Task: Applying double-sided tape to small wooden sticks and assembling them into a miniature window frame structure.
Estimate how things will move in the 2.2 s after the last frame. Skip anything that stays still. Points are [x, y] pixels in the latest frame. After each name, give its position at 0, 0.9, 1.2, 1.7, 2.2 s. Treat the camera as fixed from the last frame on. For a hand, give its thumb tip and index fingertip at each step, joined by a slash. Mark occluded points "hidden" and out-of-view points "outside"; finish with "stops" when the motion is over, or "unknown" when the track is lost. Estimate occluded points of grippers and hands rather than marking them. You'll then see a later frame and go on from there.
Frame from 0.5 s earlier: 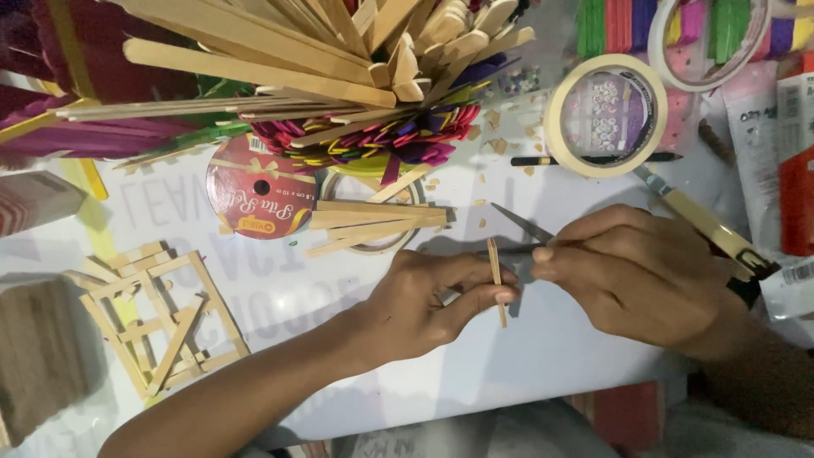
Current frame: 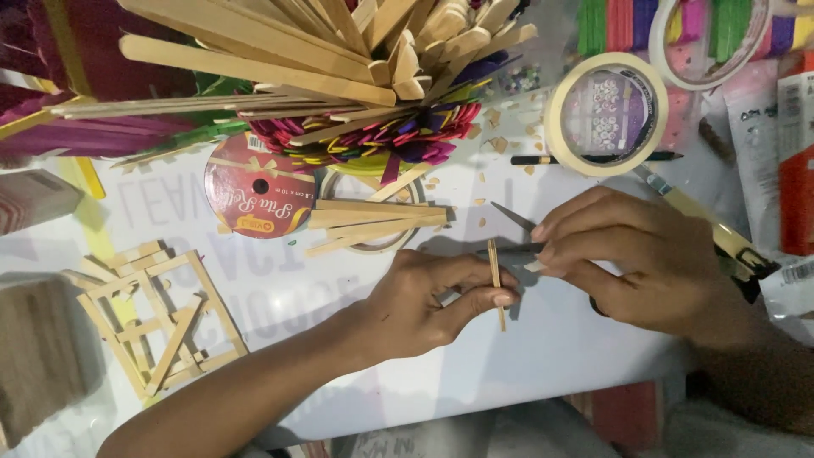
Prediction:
small bundle of thin wooden sticks: [497, 284] [510, 326] stops
small piece of double-sided tape: [534, 266] [520, 291] [519, 289] [516, 281] hidden
left hand: [507, 298]/[512, 283] [518, 339]/[530, 332] [517, 340]/[529, 333] [518, 339]/[528, 332] [517, 344]/[529, 339]
right hand: [538, 261]/[539, 256] [532, 286]/[529, 281] [530, 287]/[529, 278] [525, 289]/[527, 280] [519, 297]/[503, 283]

